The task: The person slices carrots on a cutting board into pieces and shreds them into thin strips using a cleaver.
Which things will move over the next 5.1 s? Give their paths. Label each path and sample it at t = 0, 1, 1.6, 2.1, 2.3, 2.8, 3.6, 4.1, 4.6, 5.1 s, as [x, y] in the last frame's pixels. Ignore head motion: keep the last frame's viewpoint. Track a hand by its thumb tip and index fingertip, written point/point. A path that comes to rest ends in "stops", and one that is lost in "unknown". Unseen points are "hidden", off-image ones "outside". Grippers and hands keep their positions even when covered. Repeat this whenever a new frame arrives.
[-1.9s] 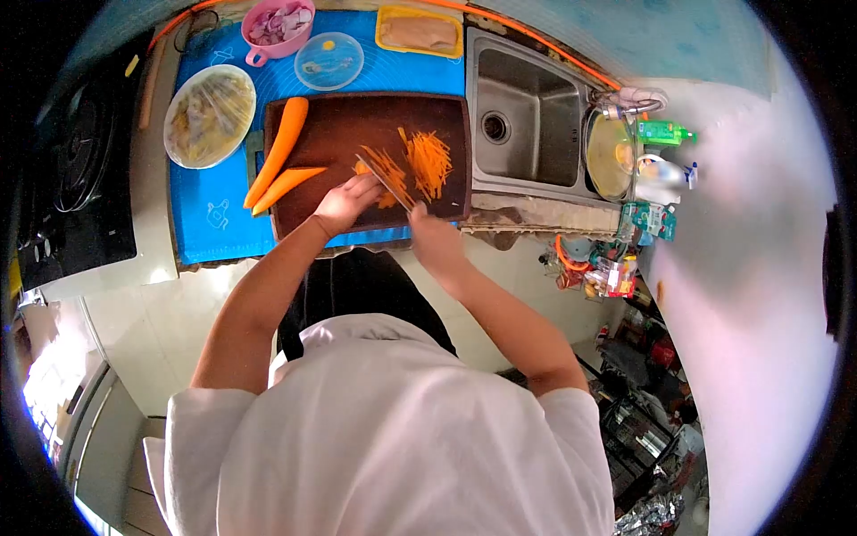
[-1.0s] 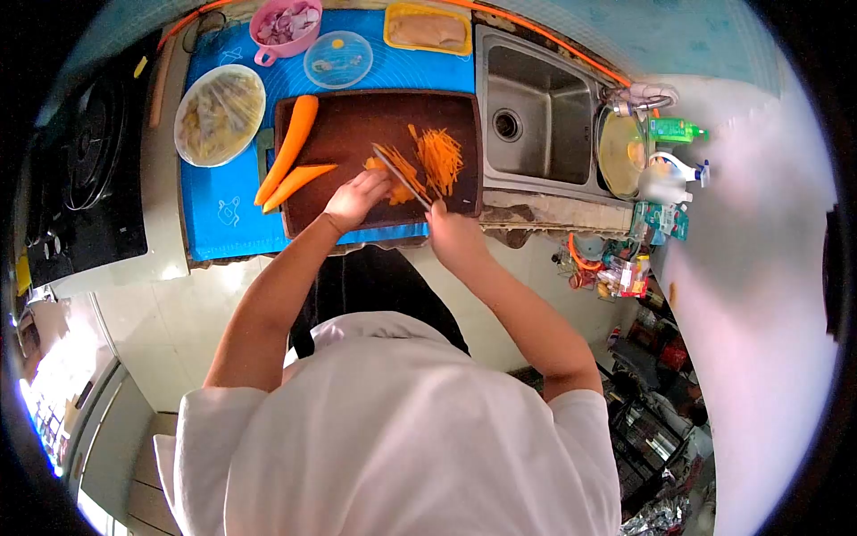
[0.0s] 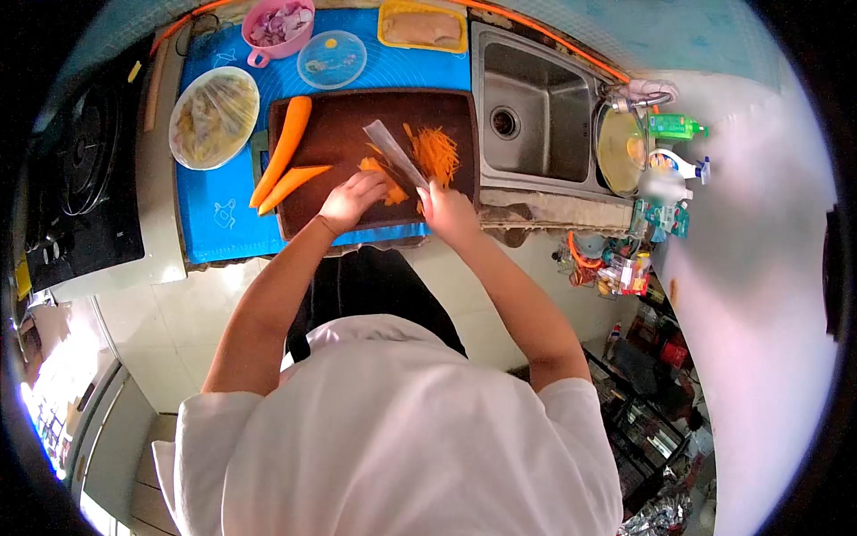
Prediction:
steel cleaver: [395, 154] [425, 147] [392, 180] [376, 168] [390, 167] [403, 155] [389, 170] [399, 156] [371, 161] [370, 169]
right hand: [422, 191]/[433, 190] [441, 185]/[452, 189] [419, 218]/[429, 219] [405, 208]/[414, 203] [415, 204]/[428, 209] [419, 197]/[431, 202] [417, 209]/[429, 207] [416, 194]/[426, 192] [397, 199]/[409, 198] [396, 205]/[410, 207]

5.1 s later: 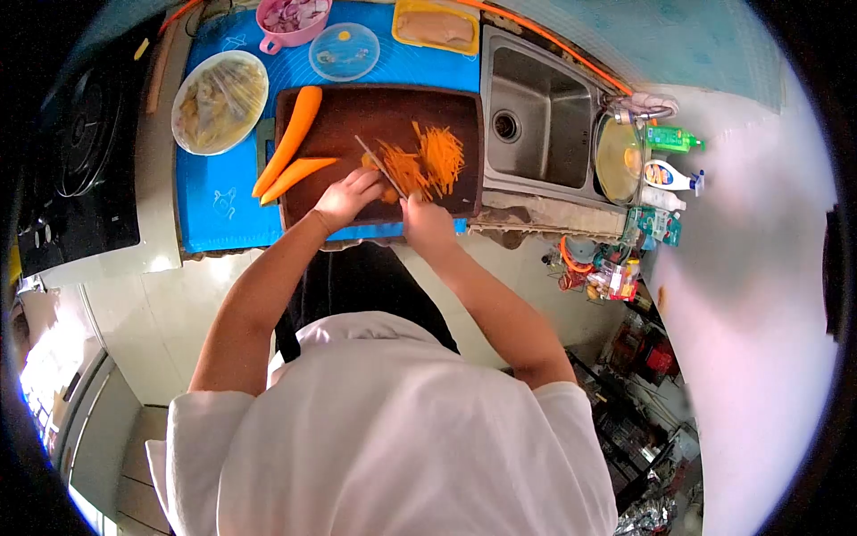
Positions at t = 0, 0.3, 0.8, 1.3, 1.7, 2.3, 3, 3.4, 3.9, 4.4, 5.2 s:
steel cleaver: [379, 165] [391, 175] [391, 174] [391, 178] [394, 163] [389, 170] [387, 178] [389, 150] [382, 175] [386, 151] [401, 148]
left hand: [367, 199]/[381, 187] [366, 199]/[380, 186] [363, 198]/[376, 187] [363, 197]/[373, 189] [361, 196]/[372, 189] [359, 196]/[372, 189] [357, 195]/[371, 185] [352, 192]/[370, 181] [352, 190]/[370, 180] [353, 187]/[370, 179] [344, 200]/[366, 188]
right hand: [403, 202]/[416, 204] [418, 217]/[430, 215] [415, 212]/[429, 214] [417, 217]/[428, 215] [414, 199]/[426, 202] [412, 211]/[425, 213] [410, 217]/[420, 216] [404, 190]/[415, 194] [407, 219]/[414, 217] [402, 193]/[411, 193] [408, 189]/[420, 193]

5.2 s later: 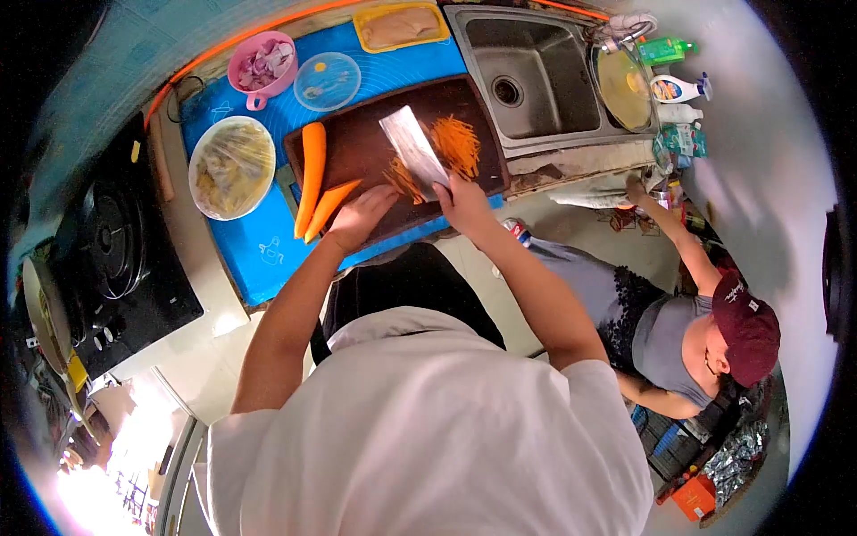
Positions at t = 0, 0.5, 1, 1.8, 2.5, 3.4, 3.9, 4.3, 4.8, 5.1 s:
steel cleaver: [414, 150] [401, 177] [386, 164] [438, 151] [442, 148] [450, 180] [454, 195] [455, 167] [459, 154] [486, 126]
clear round plastic lid: [327, 82] [327, 82] [327, 82] [328, 80] [351, 70] [263, 60] stops
left hand: [379, 214]/[395, 196] [378, 205]/[393, 189] [378, 205]/[391, 191] [305, 109]/[316, 100] [324, 92]/[332, 77] [273, 58]/[241, 42] [295, 95]/[266, 60] [279, 157]/[257, 130] [409, 221]/[412, 204] [470, 208]/[480, 197]
right hand: [434, 186]/[446, 185] [429, 210]/[440, 208] [414, 201]/[426, 200] [463, 180]/[474, 181] [471, 175]/[480, 173] [479, 209]/[486, 205] [490, 208]/[497, 203] [496, 183]/[502, 178] [504, 166]/[509, 160] [524, 158]/[534, 156]

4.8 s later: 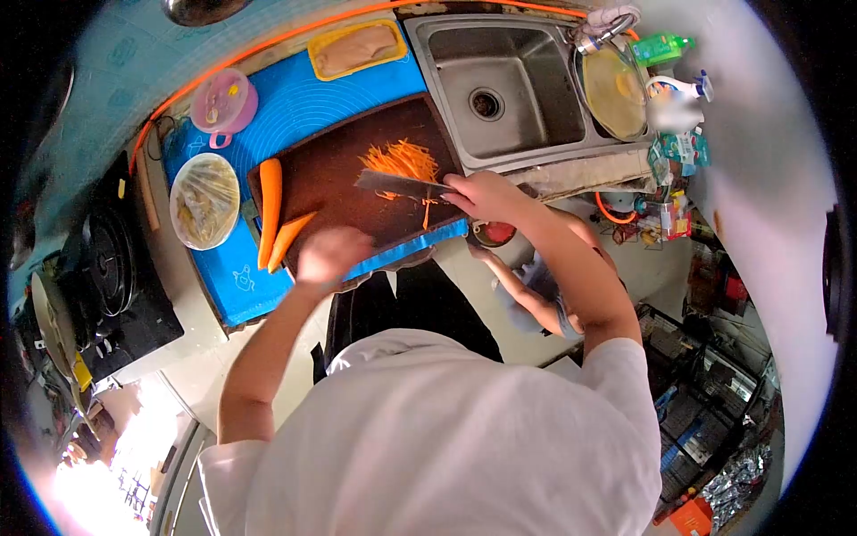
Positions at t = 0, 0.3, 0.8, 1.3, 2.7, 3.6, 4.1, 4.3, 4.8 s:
steel cleaver: [400, 186] [428, 154] [404, 217] [404, 195] [374, 231] [393, 219] [390, 225] [385, 234] [472, 237]
left hand: [357, 255]/[358, 239] [423, 239]/[435, 226] [324, 230]/[330, 217] [216, 261]/[216, 261] [361, 230]/[346, 146] [389, 204]/[414, 123] [415, 200]/[450, 135] [417, 163]/[428, 110] [245, 227]/[235, 217]
right hand: [448, 197]/[458, 189] [470, 187]/[484, 183] [443, 229]/[453, 222] [439, 216]/[446, 206] [428, 254]/[429, 243] [441, 237]/[444, 234] [437, 244]/[441, 241] [434, 253]/[436, 250] [468, 284]/[485, 288]

